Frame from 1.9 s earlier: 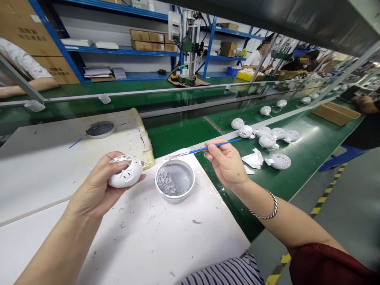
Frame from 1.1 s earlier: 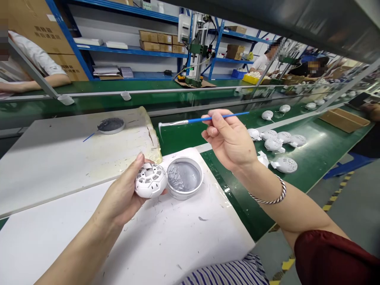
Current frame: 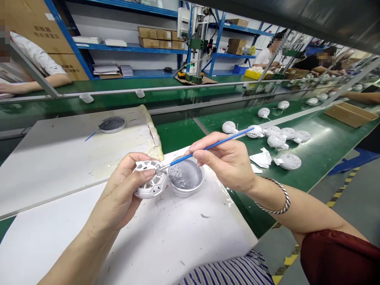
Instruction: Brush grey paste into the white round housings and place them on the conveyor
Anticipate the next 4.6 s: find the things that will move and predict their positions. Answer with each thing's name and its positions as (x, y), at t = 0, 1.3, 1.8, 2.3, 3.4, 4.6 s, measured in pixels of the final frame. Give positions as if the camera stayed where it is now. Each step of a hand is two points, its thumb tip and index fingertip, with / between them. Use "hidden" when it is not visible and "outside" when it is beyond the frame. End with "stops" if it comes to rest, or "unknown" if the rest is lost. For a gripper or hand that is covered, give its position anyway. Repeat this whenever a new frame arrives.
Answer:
blue paintbrush: (205, 149) (322, 128) (318, 137) (241, 156) (210, 150) (191, 150)
white round housing: (229, 127) (229, 127) (224, 132) (144, 112) (126, 159) (144, 174)
right hand: (196, 151)/(195, 155) (336, 127)/(326, 129) (323, 135)/(320, 135) (230, 159)/(230, 158) (211, 147)/(210, 147) (185, 151)/(185, 151)

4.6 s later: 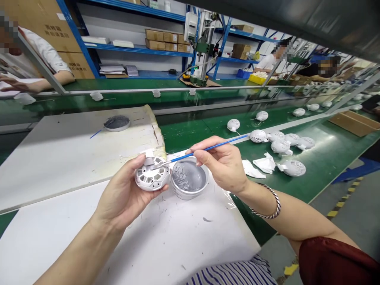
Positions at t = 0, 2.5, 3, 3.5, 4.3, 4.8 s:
blue paintbrush: (199, 152) outside outside (311, 136) (270, 113) (304, 153)
white round housing: (294, 168) (249, 155) (196, 132) (161, 137) stops
white round housing: (292, 139) (292, 139) (292, 139) (287, 137) (222, 133) (222, 133)
white round housing: (306, 142) (306, 142) (306, 142) (277, 135) (246, 126) (233, 130)
white cloth: (265, 164) (265, 164) (221, 140) (229, 147) (243, 162) (260, 168)
left hand: (148, 157)/(157, 154) (290, 162)/(293, 156) (237, 132)/(236, 128) unknown
right hand: (193, 152)/(193, 153) outside outside (304, 131)/(303, 131) (263, 110)/(262, 112) (292, 155)/(290, 147)

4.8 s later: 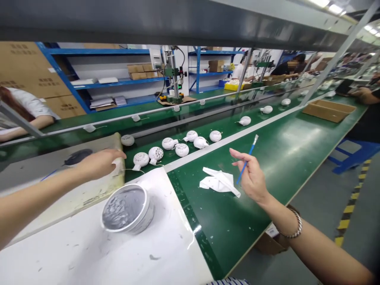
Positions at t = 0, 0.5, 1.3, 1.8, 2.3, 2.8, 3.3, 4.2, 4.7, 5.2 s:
blue paintbrush: (247, 160) (222, 172) (143, 180) (130, 191) (136, 184) (140, 171) (88, 157) (87, 201) (124, 182) (163, 178)
white round housing: (141, 160) (142, 153) (117, 192) (108, 198) (107, 197) (108, 197) (127, 197) (126, 208) (89, 200) hidden
left hand: (119, 161)/(127, 157) (133, 157)/(135, 149) (78, 196)/(81, 188) (56, 187)/(72, 185) (58, 190)/(70, 186) (57, 192)/(71, 186) (65, 194)/(77, 191) (58, 217)/(79, 203) (45, 216)/(61, 190) unknown
right hand: (237, 164)/(234, 156) (213, 168)/(204, 151) (138, 185)/(133, 185) (129, 196)/(116, 197) (138, 181)/(140, 180) (143, 167)/(150, 167) (96, 148)/(96, 151) (89, 205)/(67, 209) (127, 182)/(115, 181) (164, 180)/(157, 178)

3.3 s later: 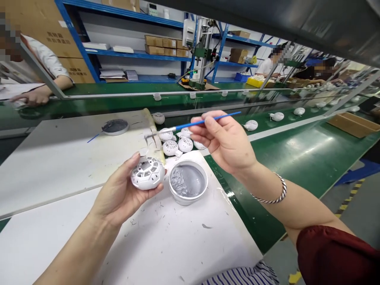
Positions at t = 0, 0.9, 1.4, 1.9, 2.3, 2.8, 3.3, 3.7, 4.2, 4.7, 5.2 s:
blue paintbrush: (195, 123) (213, 164) (276, 150) (255, 157) (233, 170) (214, 172) (217, 154) (218, 154) (208, 136) (198, 160) (214, 170)
white round housing: (147, 173) (150, 182) (118, 168) hidden hidden hidden hidden hidden hidden hidden hidden
white round housing: (170, 147) (170, 147) (170, 147) (170, 147) (168, 136) (144, 159) (141, 165) (141, 173) (148, 185) (147, 187) (151, 189)
left hand: (142, 156)/(148, 156) (156, 176)/(163, 167) (138, 173)/(138, 152) unknown
right hand: (206, 115)/(206, 118) (206, 168)/(203, 167) (264, 152)/(270, 148) (250, 160)/(253, 155) (223, 174)/(220, 171) (209, 176)/(204, 174) (221, 153)/(220, 152) (224, 153)/(222, 152) (219, 133)/(218, 133) (199, 162)/(198, 160) (206, 175)/(205, 172)

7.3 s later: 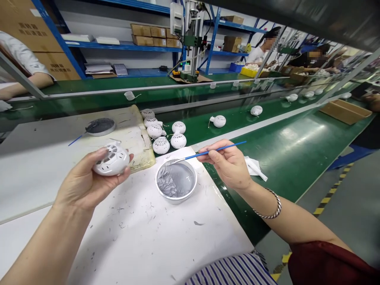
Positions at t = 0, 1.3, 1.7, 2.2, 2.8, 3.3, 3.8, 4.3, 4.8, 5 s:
blue paintbrush: (206, 153) (174, 153) (186, 163) (267, 145) (245, 160) (205, 170) (207, 153) (210, 149) (183, 130) (177, 141)
white round housing: (111, 159) (132, 180) (133, 181) (125, 177) hidden hidden hidden hidden hidden hidden
white round housing: (161, 145) (161, 145) (161, 145) (161, 145) (161, 145) (159, 140) (111, 153) (120, 168) (134, 181) (134, 183)
left hand: (110, 151)/(111, 144) (122, 158)/(135, 159) (135, 176)/(137, 161) (124, 178)/(116, 154) (117, 135)/(115, 131) (167, 144)/(162, 133) (110, 161)/(107, 141) (117, 157)/(116, 154) (123, 162)/(135, 163) (124, 162)/(136, 163)
right hand: (210, 152)/(210, 149) (174, 153)/(175, 152) (178, 169)/(174, 167) (251, 146)/(257, 142) (237, 162)/(241, 159) (199, 175)/(195, 174) (214, 152)/(214, 150) (217, 148)/(217, 146) (192, 125)/(194, 125) (184, 137)/(185, 136)

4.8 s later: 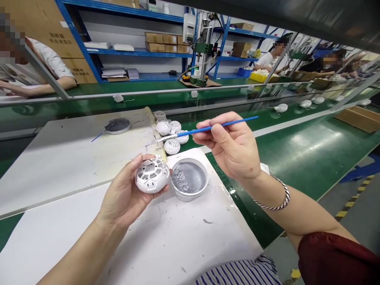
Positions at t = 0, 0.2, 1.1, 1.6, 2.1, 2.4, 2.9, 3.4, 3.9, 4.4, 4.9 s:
blue paintbrush: (205, 129) (198, 138) (249, 149) (245, 162) (222, 173) (216, 170) (224, 151) (223, 154) (217, 149) (215, 120) (199, 153)
white round housing: (172, 146) (172, 146) (172, 146) (172, 146) (174, 144) (175, 145) (163, 152) (139, 168) (139, 178) (151, 181) (151, 184)
left hand: (144, 157)/(154, 158) (145, 156)/(155, 159) (157, 172)/(149, 163) unknown
right hand: (214, 125)/(214, 125) (205, 135)/(205, 134) (236, 152)/(238, 149) (239, 165)/(240, 161) (216, 177)/(214, 174) (214, 173)/(212, 170) (232, 149)/(232, 148) (219, 157)/(217, 155) (222, 147)/(222, 147) (224, 116)/(225, 117) (197, 155)/(196, 153)

